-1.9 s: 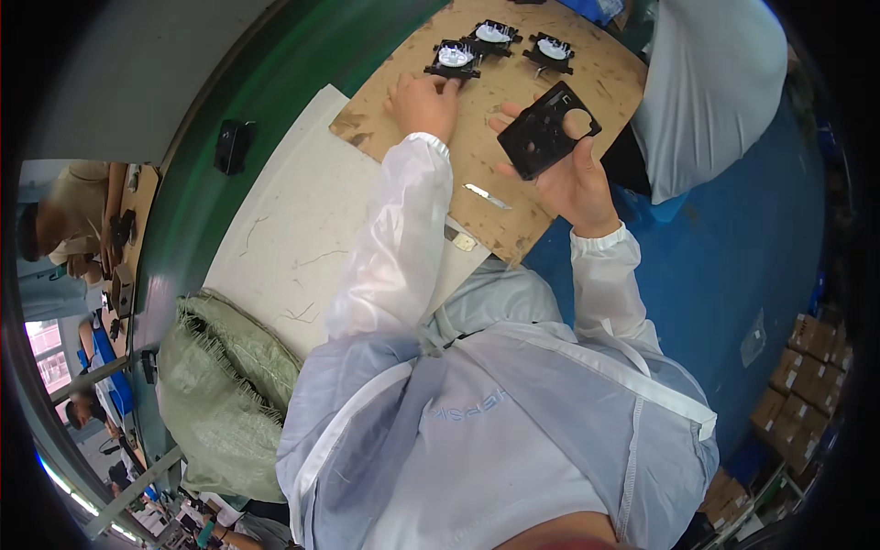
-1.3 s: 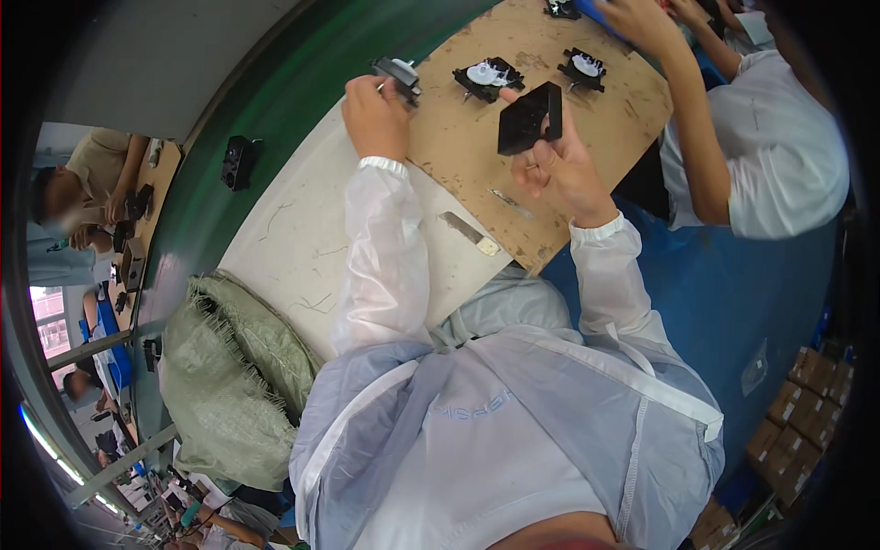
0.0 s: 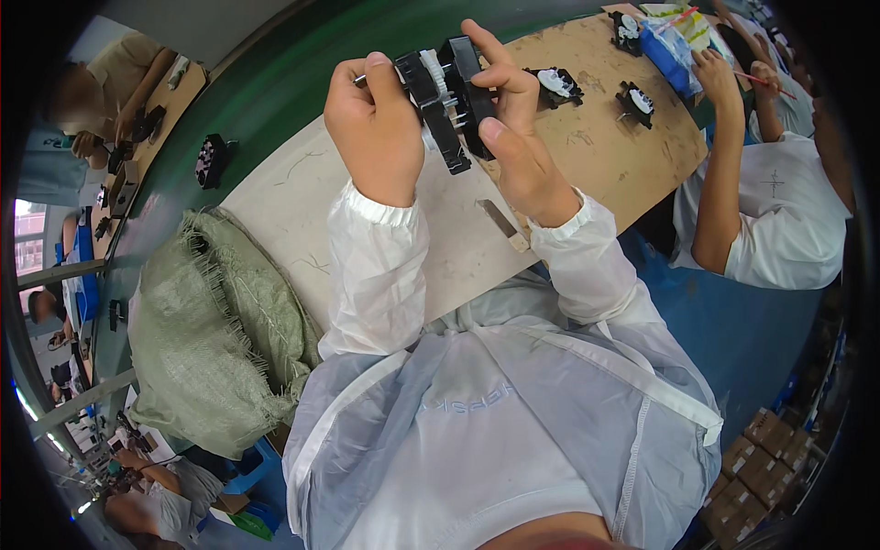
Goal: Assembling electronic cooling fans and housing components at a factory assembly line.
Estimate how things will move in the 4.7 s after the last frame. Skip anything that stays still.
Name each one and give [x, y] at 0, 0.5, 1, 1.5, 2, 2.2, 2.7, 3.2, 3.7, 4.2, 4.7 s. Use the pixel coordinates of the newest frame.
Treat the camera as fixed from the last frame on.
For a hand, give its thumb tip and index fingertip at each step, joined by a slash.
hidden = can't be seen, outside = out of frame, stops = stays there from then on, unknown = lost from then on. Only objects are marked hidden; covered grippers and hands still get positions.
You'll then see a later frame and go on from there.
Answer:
black gear mechanism with white gears: [432, 107] [438, 114] [439, 117] [426, 120] [380, 116] [349, 128] [347, 54] hidden hidden hidden hidden
black plastic housing cover: [470, 96] [448, 105] [417, 121] [383, 135] [362, 136] [328, 155] [327, 53] [272, 97] stops
green woven sack: [220, 337] [220, 337] [220, 337] [220, 337] [220, 337] [220, 337] [220, 337] [211, 333] [219, 326] [197, 345] [176, 353]
left hand: [376, 57]/[391, 73] [385, 75]/[396, 89] [384, 78]/[391, 93] [392, 86]/[383, 88] [416, 154]/[368, 102] [380, 166]/[342, 122] [243, 300]/[235, 285] [180, 263]/[167, 240] [120, 352]/[113, 346] [77, 425]/[81, 420] unknown
right hand: [484, 129]/[470, 79] [486, 130]/[477, 88] [474, 132]/[456, 68] [461, 133]/[433, 48] [433, 60]/[403, 35] [395, 72]/[361, 69] [336, 13]/[352, 20] [336, 106]/[326, 103] [315, 223]/[304, 225] [258, 262]/[231, 234] [259, 288]/[216, 225]

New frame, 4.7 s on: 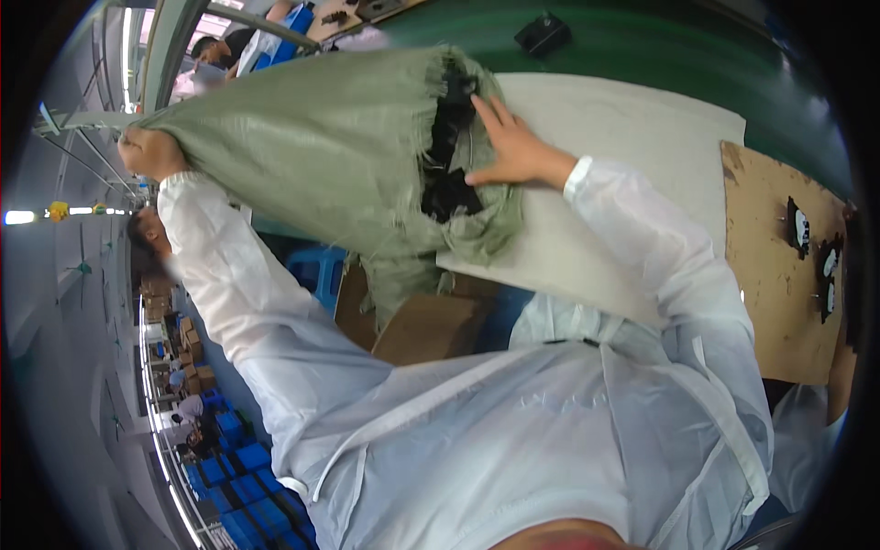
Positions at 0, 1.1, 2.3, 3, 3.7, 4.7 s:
green woven sack: [351, 154] [373, 166] [370, 147] stops
black gear mechanism with white gears: [797, 227] [797, 227] [797, 227] [788, 199] [776, 197] [772, 194]
black plastic housing cover: hidden [489, 154] [806, 262] [820, 317] [832, 250] [823, 229]
left hand: [132, 127]/[143, 121] [197, 130]/[205, 134] [746, 264]/[765, 247] [779, 191]/[775, 181] [780, 138]/[781, 155] [775, 143]/[772, 157]
right hand: [474, 163]/[476, 89] [522, 162]/[511, 126] [779, 244]/[764, 212] [814, 315]/[809, 282] [808, 227]/[787, 204] [804, 216]/[776, 214]

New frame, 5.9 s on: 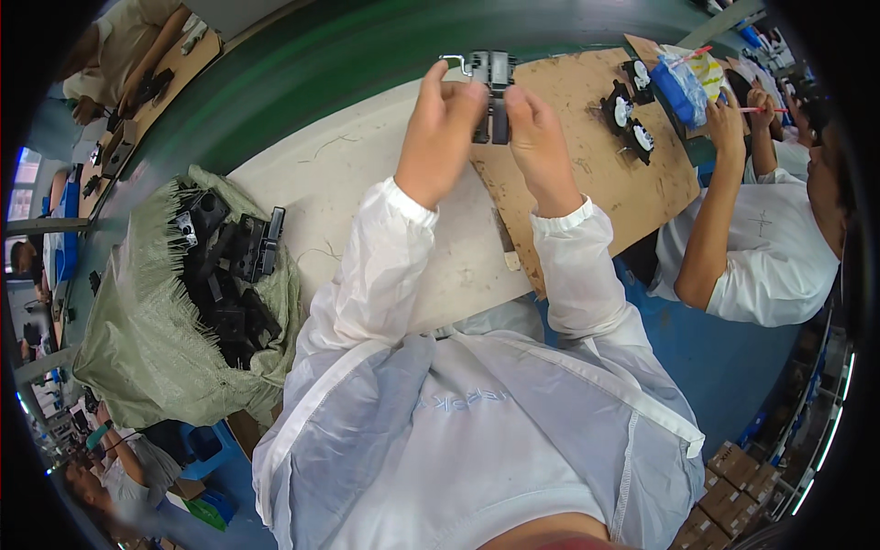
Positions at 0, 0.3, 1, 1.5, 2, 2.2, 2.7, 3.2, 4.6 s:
black gear mechanism with white gears: [480, 95] [427, 100] [369, 42] hidden hidden hidden hidden hidden hidden
black plastic housing cover: [502, 96] [450, 108] [370, 31] [361, 55] stops
black gear mechanism with white gears: [639, 140] [639, 140] [639, 140] [639, 140] [639, 140] [639, 140] [618, 176] [504, 157] [408, 131]
black plastic housing cover: hidden hidden [275, 222] [279, 174] [611, 212] [630, 244] [634, 244] [579, 180] [455, 106]
left hand: [480, 99]/[461, 82] [461, 134]/[426, 86] [279, 237]/[257, 235] [302, 188]/[278, 188] [575, 144]/[570, 141] [603, 159]/[596, 155] [596, 171]/[590, 169] [471, 103]/[483, 109] [342, 78]/[370, 88]
right hand: [509, 95]/[486, 101] [496, 55]/[461, 51] [392, 9]/[392, 11] [397, 108]/[380, 88] [621, 200]/[626, 184] [639, 235]/[649, 221] [647, 241]/[638, 211] [600, 186]/[588, 132] [477, 144]/[461, 80]

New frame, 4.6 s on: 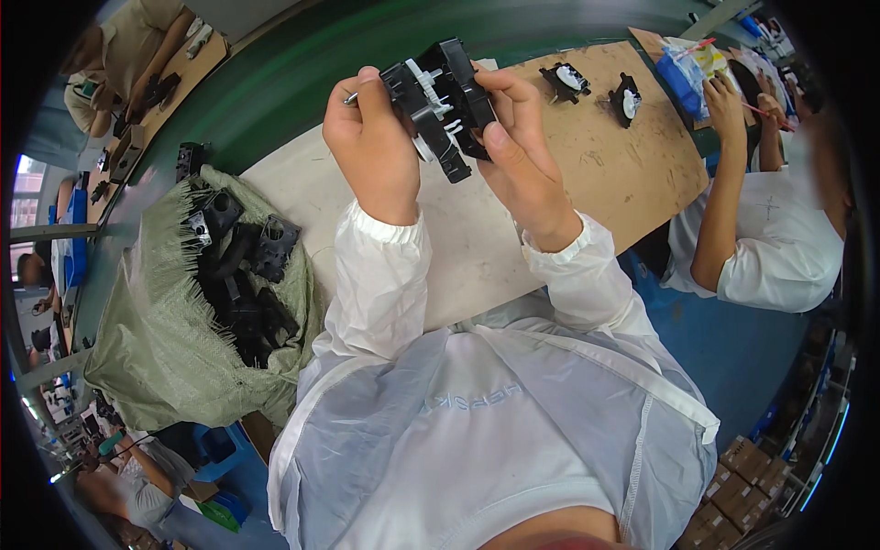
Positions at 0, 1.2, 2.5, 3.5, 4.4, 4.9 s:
black gear mechanism with white gears: [426, 120] [436, 126] [417, 126] [410, 83] hidden hidden
black plastic housing cover: [467, 96] [466, 105] [449, 116] [438, 105] [387, 27] [387, 27]
black plastic housing cover: [274, 247] [274, 247] [274, 247] [274, 247] [274, 224] [560, 118]
left hand: [363, 75]/[387, 84] [378, 83]/[392, 96] [376, 81]/[390, 83] [427, 142]/[381, 103] [300, 221]/[278, 210] [517, 81]/[524, 90]
right hand: [489, 128]/[470, 74] [483, 130]/[467, 82] [494, 108]/[452, 67] [510, 97]/[480, 53] [385, 61]/[385, 40] [541, 130]/[561, 80]

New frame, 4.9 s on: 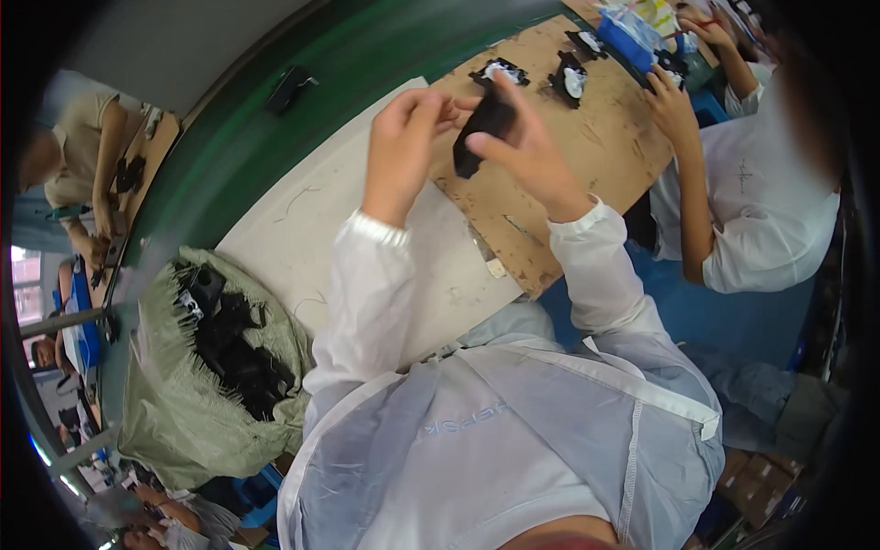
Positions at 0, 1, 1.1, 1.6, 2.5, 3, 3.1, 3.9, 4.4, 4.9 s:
black gear mechanism with white gears: [499, 74] [444, 117] [391, 116] [377, 157] [388, 160] [378, 123] [360, 132] [297, 146] hidden hidden
black plastic housing cover: [483, 131] [559, 138] [506, 146] [370, 196] [356, 185] [349, 170] [336, 174] [279, 165] [276, 128] [276, 128]
black plastic housing cover: hidden hidden hidden hidden hidden hidden hidden hidden [236, 316] [453, 143]
left hand: [433, 100]/[446, 104] [405, 110]/[404, 102] [354, 119]/[339, 112] [331, 134]/[321, 140] [351, 137]/[339, 145] [399, 139]/[350, 111] [412, 149]/[350, 108] [283, 250]/[261, 238] [256, 321]/[250, 318] [449, 184]/[449, 176]
right hand: [469, 146]/[486, 79] [563, 168]/[556, 99] [509, 161]/[527, 78] [438, 171]/[428, 60] [436, 164]/[406, 84] [434, 148]/[418, 74] [445, 136]/[431, 64] [327, 95]/[316, 92] [305, 138]/[299, 131] [472, 135]/[443, 147]

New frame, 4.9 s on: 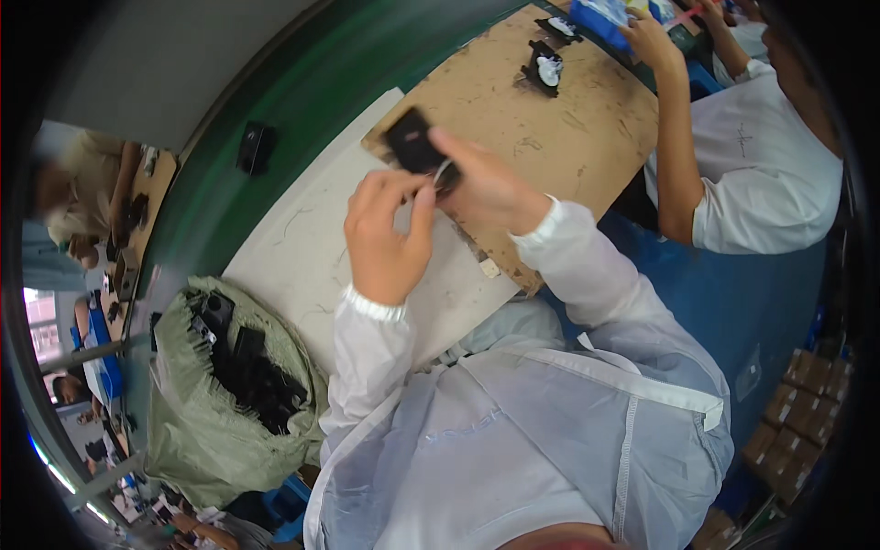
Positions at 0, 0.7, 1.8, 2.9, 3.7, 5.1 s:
black gear mechanism with white gears: [545, 67] [526, 86] [282, 246] [271, 259] [278, 260] [297, 240]
black plastic housing cover: [421, 148] [610, 194] [339, 193] stops
left hand: [422, 190]/[421, 182] [510, 92]/[504, 89] [239, 210]/[263, 210] [233, 216]/[261, 215] [240, 216]/[268, 212] [265, 202]/[287, 200]
right hand: [438, 137]/[413, 154] [614, 205]/[620, 174] [351, 246]/[334, 167] [340, 244]/[311, 181] [341, 233]/[314, 182] [341, 222]/[329, 181]

